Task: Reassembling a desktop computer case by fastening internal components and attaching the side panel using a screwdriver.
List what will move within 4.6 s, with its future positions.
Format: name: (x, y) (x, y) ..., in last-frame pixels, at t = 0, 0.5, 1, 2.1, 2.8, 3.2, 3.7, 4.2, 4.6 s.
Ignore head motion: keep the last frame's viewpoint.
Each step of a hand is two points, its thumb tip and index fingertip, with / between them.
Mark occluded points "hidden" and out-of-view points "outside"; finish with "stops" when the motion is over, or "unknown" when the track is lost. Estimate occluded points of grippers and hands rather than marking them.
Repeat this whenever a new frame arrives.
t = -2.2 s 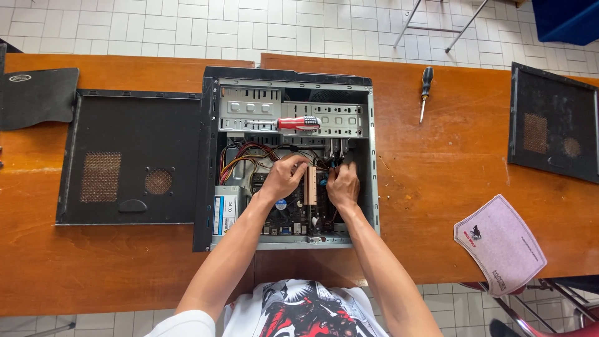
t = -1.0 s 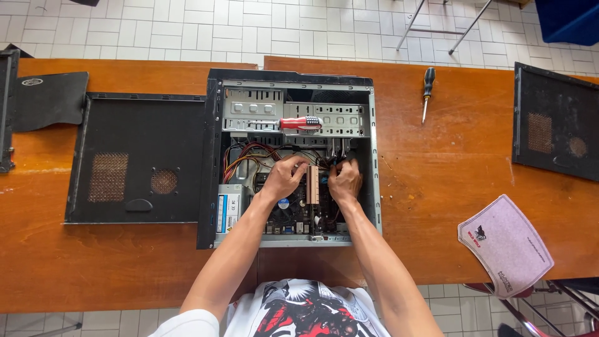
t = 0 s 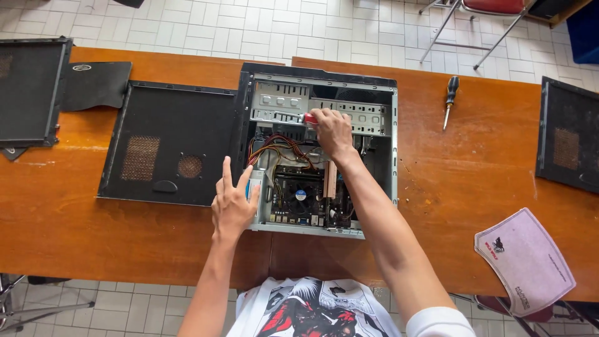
red-handled screwdriver: (308, 119) (453, 151) (439, 230) stops
black vented side panel: (170, 143) (170, 143) (170, 143) (170, 143) (174, 144) (171, 146) (160, 154) (126, 158) (91, 125)
left hand: (256, 188)/(251, 169) (258, 187)/(252, 168) (259, 185)/(252, 167) (197, 183)/(193, 177) (185, 199)/(185, 205) (175, 206)/(175, 209) (160, 200)/(154, 210) (131, 209)/(121, 209) (92, 205)/(90, 200)
right hand: (314, 125)/(311, 114) (444, 148)/(445, 149) (427, 233)/(438, 234) (380, 184)/(399, 167) (387, 184)/(396, 170) stops

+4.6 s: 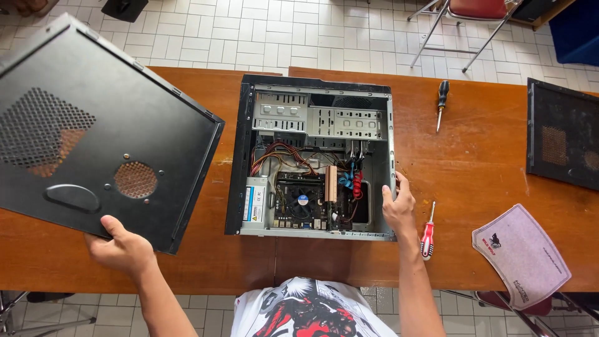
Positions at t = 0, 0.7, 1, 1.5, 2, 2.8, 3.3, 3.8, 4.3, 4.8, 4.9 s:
black vented side panel: (98, 140) (217, 74) (304, 104) (318, 110) (328, 120) (318, 167) (318, 168) (315, 164) stops
left hand: (104, 218)/(101, 213) (174, 165)/(175, 157) (223, 165)/(235, 154) (257, 172)/(266, 142) (231, 120)/(237, 129) (246, 171)/(240, 167) (243, 173)/(240, 166) (242, 166)/(233, 156) (244, 148)/(233, 140) (246, 134)/(237, 125) (246, 132)/(236, 126)
right hand: (386, 186)/(394, 174) (388, 137)/(356, 133) (425, 103)/(362, 94) (395, 129)/(396, 120) (409, 151)/(408, 141) (394, 173)/(396, 174) (393, 172)/(395, 174) (397, 169)/(396, 170) (399, 147)/(392, 143) (386, 136)/(383, 138) (384, 134)/(383, 137)

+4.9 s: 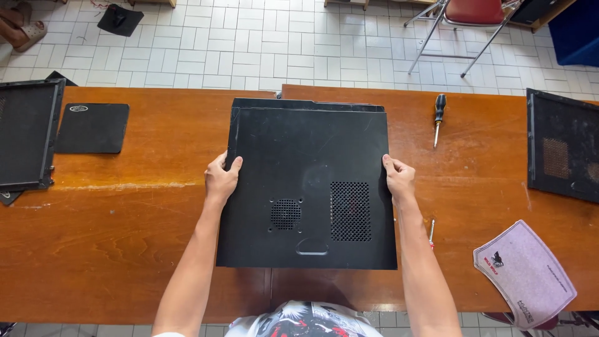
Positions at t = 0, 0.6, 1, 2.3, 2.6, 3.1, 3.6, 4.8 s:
red-handled screwdriver: (431, 242) (431, 242) (431, 242) (431, 242) (431, 242) (431, 242) (424, 253) (391, 224)
black vented side panel: (308, 185) (308, 184) (310, 182) (309, 169) (307, 167) (306, 174) stops
left hand: (238, 158)/(229, 151) (238, 238)/(225, 208) (233, 235)/(221, 216) (234, 220)/(228, 211) (235, 224)/(223, 214) (228, 224)/(219, 214) stops
right hand: (381, 154)/(379, 157) (392, 239)/(393, 224) (395, 245)/(396, 235) (397, 226)/(395, 219) (394, 222)/(392, 216) (401, 227)/(386, 226) (416, 257)/(420, 259) (380, 222)/(379, 227)

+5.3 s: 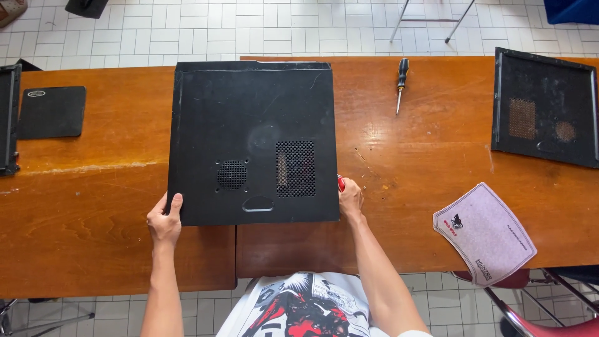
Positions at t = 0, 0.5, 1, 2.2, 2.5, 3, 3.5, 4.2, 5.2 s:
red-handled screwdriver: (341, 183) (361, 193) (325, 265) (324, 271) (326, 271) (325, 267) stops
small case screw: hidden hidden hidden (313, 237) (312, 237) (326, 226) (323, 222) (323, 221) hidden
left hand: (178, 195)/(170, 190) (150, 202)/(163, 194) (285, 253)/(289, 252) (311, 239)/(313, 238) (311, 234)/(314, 233) (326, 227)/(328, 226) (322, 223)/(326, 222) (323, 223)/(326, 223) (316, 214)/(328, 229)
right hand: (337, 186)/(339, 186) (352, 194)/(356, 192) (307, 262)/(312, 259) (318, 276)/(327, 264) (321, 276)/(326, 262) (321, 266)/(325, 268) (320, 263)/(324, 262) stops

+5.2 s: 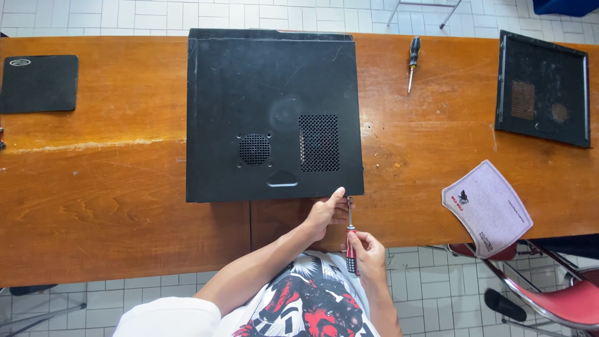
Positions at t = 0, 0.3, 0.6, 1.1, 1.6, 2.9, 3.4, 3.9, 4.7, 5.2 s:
left hand: (343, 188)/(354, 203) (342, 188)/(352, 204) (343, 189)/(352, 206) (343, 189)/(353, 207) (350, 209)/(356, 209) (354, 208)/(352, 205) stops
right hand: (350, 233)/(348, 235) (355, 229)/(347, 230) (347, 234)/(340, 235) (354, 233)/(352, 236) (359, 228)/(343, 233) (349, 239)/(352, 238) (347, 240)/(353, 238) (365, 235)/(354, 235) (362, 234)/(349, 237) (359, 233)/(353, 236)

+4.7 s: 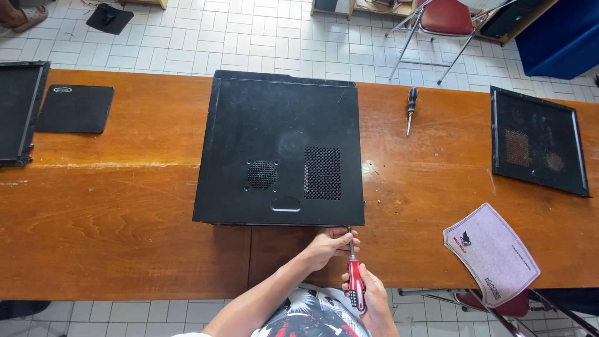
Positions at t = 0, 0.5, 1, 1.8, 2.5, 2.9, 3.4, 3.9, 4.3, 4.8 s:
red-handled screwdriver: (354, 270) (353, 269) (354, 268) (356, 270) (373, 200) (376, 202) (353, 265) (291, 263) (266, 266) (246, 266)
small case screw: hidden hidden hidden hidden hidden hidden (337, 256) (277, 254) (242, 240) (224, 241)
left hand: (351, 235)/(356, 236) (354, 234)/(353, 236) (348, 223)/(354, 231) (348, 221)/(352, 223) (322, 234)/(326, 235) (298, 250)/(302, 249) (330, 253)/(336, 256) (277, 254)/(279, 255) (236, 239)/(239, 238) (219, 237)/(222, 237)
right hand: (361, 265)/(348, 268) (358, 264)/(352, 267) (354, 264)/(352, 265) (359, 268)/(352, 266) (364, 200)/(368, 200) (368, 202)/(368, 200) (336, 260)/(337, 257) (280, 269)/(280, 254) (262, 269)/(255, 252) (240, 271)/(237, 256)

